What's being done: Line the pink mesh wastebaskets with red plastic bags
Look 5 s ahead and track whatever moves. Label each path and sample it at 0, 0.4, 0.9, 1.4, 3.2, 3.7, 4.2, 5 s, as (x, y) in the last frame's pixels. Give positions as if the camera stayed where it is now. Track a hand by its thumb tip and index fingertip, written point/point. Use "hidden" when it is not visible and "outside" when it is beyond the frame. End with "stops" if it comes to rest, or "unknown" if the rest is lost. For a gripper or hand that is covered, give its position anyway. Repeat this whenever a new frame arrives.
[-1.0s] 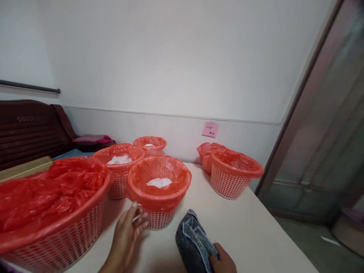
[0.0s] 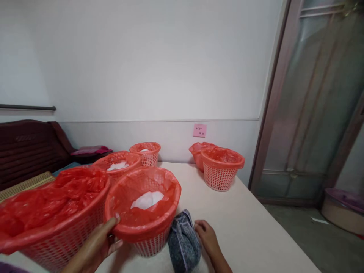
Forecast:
pink mesh wastebasket: (146, 218) (143, 218) (141, 219) (140, 219) (139, 222) (148, 223) (147, 228) (146, 227)
red plastic bag with white tissue: (144, 202) (144, 200) (143, 199) (141, 198) (143, 197) (150, 199) (152, 206) (154, 198)
left hand: (123, 217)/(123, 217) (123, 210)/(124, 213) (125, 210)/(118, 218) (112, 211)/(110, 213) (114, 199)/(112, 194) (125, 202)/(122, 201) (133, 206)/(131, 208) (144, 184)/(145, 174)
right hand: (195, 227)/(193, 227) (175, 200)/(174, 203) (173, 208)/(174, 208) (171, 202)/(172, 202) (180, 185)/(183, 185) (181, 187)/(180, 184) (182, 200)/(186, 203) (171, 167)/(171, 171)

